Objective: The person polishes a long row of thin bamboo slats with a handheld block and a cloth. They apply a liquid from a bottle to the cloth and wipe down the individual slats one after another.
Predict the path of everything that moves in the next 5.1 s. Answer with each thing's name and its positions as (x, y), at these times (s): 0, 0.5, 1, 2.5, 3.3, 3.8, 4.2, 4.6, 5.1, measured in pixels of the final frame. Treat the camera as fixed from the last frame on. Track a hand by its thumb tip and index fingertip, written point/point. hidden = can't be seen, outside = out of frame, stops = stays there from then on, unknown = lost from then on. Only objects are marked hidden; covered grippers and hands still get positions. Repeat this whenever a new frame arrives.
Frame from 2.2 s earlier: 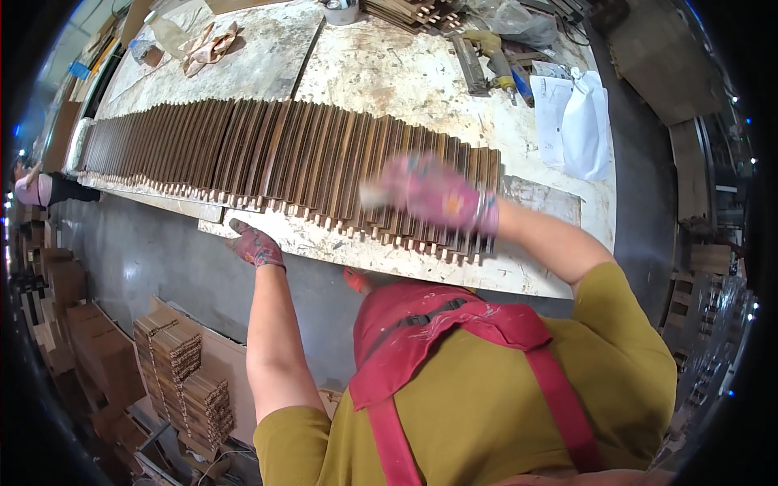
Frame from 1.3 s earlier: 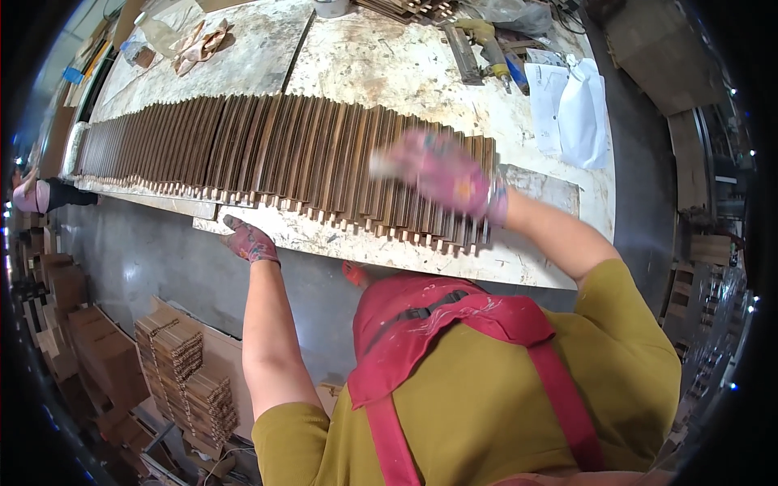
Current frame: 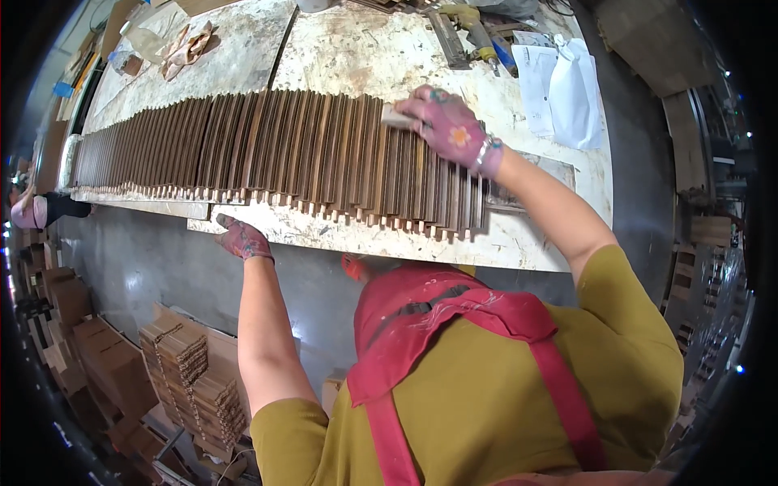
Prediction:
small pale sanding block: (396, 117) (413, 109) (398, 177) (432, 201) (443, 161) (451, 188) (459, 158) (452, 170) (473, 162)
left hand: (226, 218)/(213, 234) (230, 212)/(221, 226) (239, 217)/(225, 234) (236, 215)/(226, 240) (235, 215)/(225, 236) (236, 217)/(222, 238) (237, 216)/(223, 239) (235, 215)/(223, 236) (254, 240)/(245, 237)
right hand: (403, 138)/(393, 132) (414, 116)/(409, 111) (420, 178)/(399, 171) (448, 183)/(433, 178) (458, 165)/(445, 157) (464, 186)/(448, 183) (470, 159)/(464, 148) (463, 174)/(455, 168) (490, 177)/(482, 161)

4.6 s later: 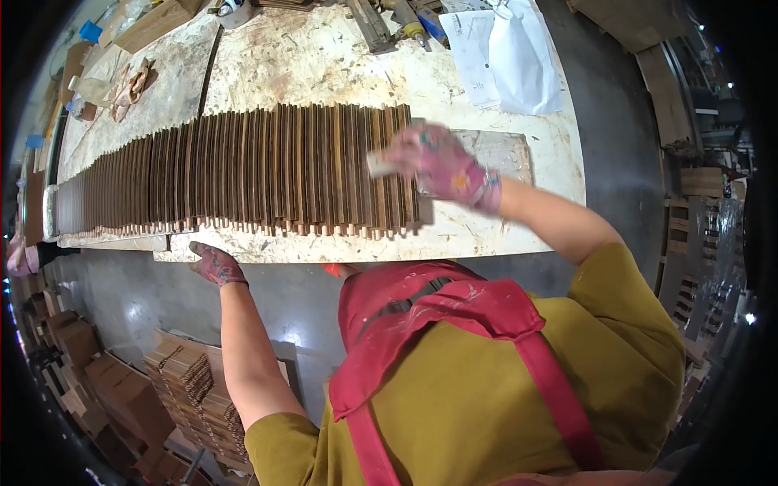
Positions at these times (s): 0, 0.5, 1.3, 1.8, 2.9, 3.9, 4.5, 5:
small pale sanding block: (382, 163) (397, 151) (408, 171) (409, 169) (398, 81) (366, 120) (355, 108) (388, 215)
left hand: (195, 239)/(191, 259) (211, 261)/(206, 258) (414, 251)/(414, 234) (418, 247)/(420, 228) (417, 247)/(423, 228) (415, 245)/(423, 231) (374, 254)/(385, 241) (381, 252)/(395, 244)
right hand: (394, 165)/(385, 160) (418, 165)/(408, 149) (429, 165)/(413, 165) (428, 159)/(416, 151) (406, 88)/(393, 78) (384, 130)/(365, 118) (366, 121)/(359, 101) (406, 201)/(386, 189)

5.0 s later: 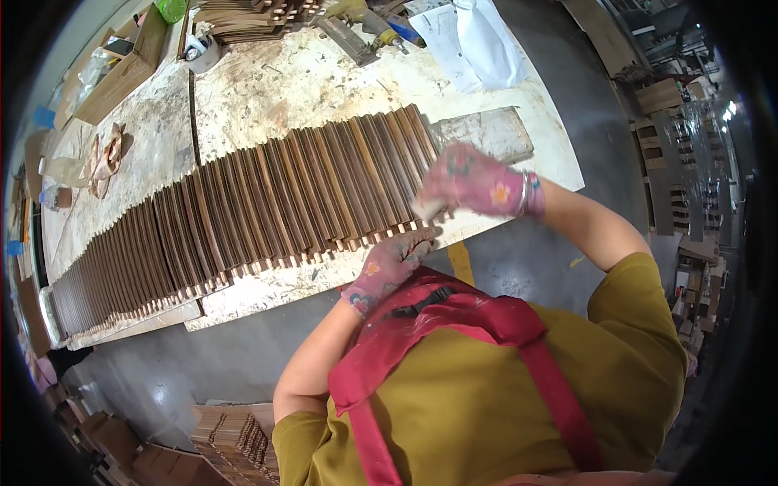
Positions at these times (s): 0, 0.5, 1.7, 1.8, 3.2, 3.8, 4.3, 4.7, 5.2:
small pale sanding block: (427, 208) (434, 226) (376, 151) (362, 127) (394, 173) (371, 115) (354, 128) (317, 128) (364, 110)
left hand: (422, 246)/(429, 236) (426, 250)/(431, 236) (426, 247)/(435, 233) (424, 246)/(433, 233) (407, 251)/(413, 239) (405, 256)/(412, 239) (181, 339)/(182, 325) (138, 320)/(139, 308) (141, 308)/(143, 308)
right hand: (438, 190)/(417, 185) (443, 199)/(423, 201) (389, 150)/(372, 148) (378, 128)/(360, 123) (411, 173)/(388, 165) (386, 127)/(367, 107) (366, 148)/(341, 133) (325, 140)/(308, 129) (360, 125)/(351, 113)

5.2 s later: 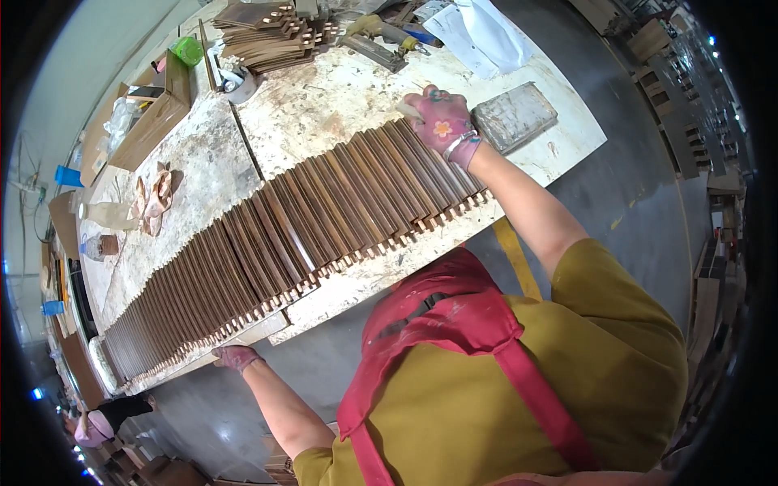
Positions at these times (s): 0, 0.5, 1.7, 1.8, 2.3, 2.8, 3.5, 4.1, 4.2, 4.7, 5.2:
small pale sanding block: (408, 109) (409, 114) (382, 155) (412, 193) (400, 190) (375, 200) (410, 241) (344, 201) (306, 161) (327, 144) (386, 252)
left hand: (211, 342)/(212, 343) (219, 341)/(213, 345) (205, 345)/(208, 351) (209, 348)/(208, 353) (207, 349)/(208, 357) (204, 343)/(202, 343) (214, 349)/(208, 354) (218, 355)/(210, 359) (218, 360)/(209, 365) (204, 359)/(201, 352) (196, 357)/(194, 349)
right hand: (408, 122)/(397, 114) (428, 125)/(410, 107) (393, 162)/(380, 149) (417, 193)/(402, 179) (415, 184)/(390, 184) (388, 191)/(371, 192) (415, 228)/(395, 228) (356, 196)/(340, 192) (318, 159)/(308, 156) (330, 144)/(325, 143) (405, 247)/(383, 239)

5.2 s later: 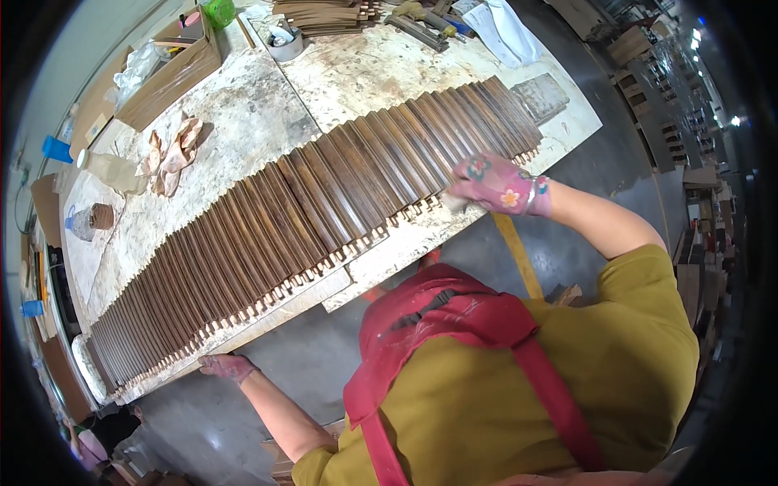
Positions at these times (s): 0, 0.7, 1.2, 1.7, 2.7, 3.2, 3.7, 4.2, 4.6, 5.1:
small pale sanding block: (455, 200) (396, 146) (429, 204) (350, 187) (308, 204) (309, 138) (338, 182) (321, 164) (329, 171) (340, 204)
left hand: (202, 347)/(197, 339) (191, 354)/(194, 352) (193, 356)/(193, 359) (195, 353)/(195, 360) (179, 361)/(186, 372) (206, 370)/(190, 374) (348, 253)/(341, 231) (346, 258)/(341, 231) (355, 261)/(342, 234) (357, 278)/(346, 255)
right hand: (474, 195)/(452, 188) (398, 152)/(386, 142) (430, 201)/(420, 193) (348, 185)/(335, 177) (328, 203)/(309, 188) (319, 145)/(307, 134) (341, 176)/(325, 175) (330, 162)/(314, 162) (335, 174)/(328, 168) (355, 202)/(339, 199)

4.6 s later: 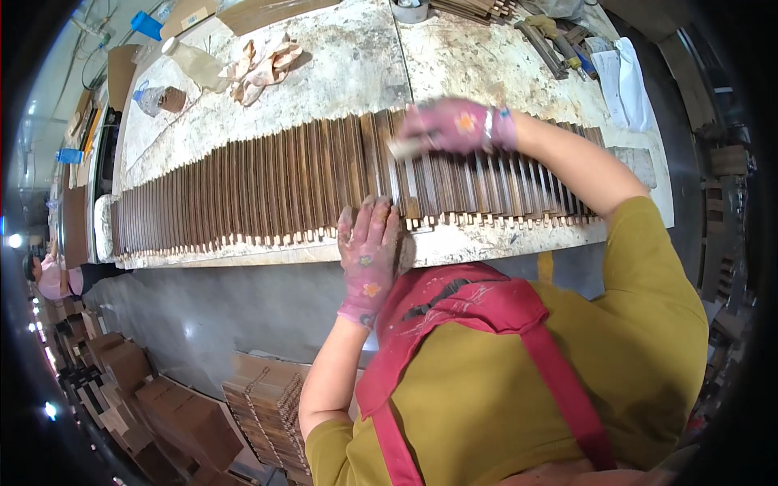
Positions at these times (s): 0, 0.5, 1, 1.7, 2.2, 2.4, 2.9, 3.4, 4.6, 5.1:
small pale sanding block: (406, 147) (403, 182) (394, 188) (392, 215) (400, 226) (387, 165) (306, 172) (251, 153) (161, 125) (153, 129)
left hand: (393, 239)/(393, 210) (388, 254)/(388, 230) (402, 256)/(395, 230) (388, 255)/(385, 227) (392, 247)/(388, 228) (376, 263)/(382, 241) (247, 287)/(248, 275) (212, 269)/(217, 262) (164, 262)/(151, 258) (165, 261)/(153, 258)
right hand: (410, 153)/(407, 143) (418, 187)/(405, 177) (415, 201)/(395, 185) (409, 203)/(387, 196) (412, 215)/(397, 208) (404, 180)/(390, 155) (314, 185)/(315, 159) (254, 156)/(256, 145) (162, 132)/(163, 121) (261, 84)/(271, 53)

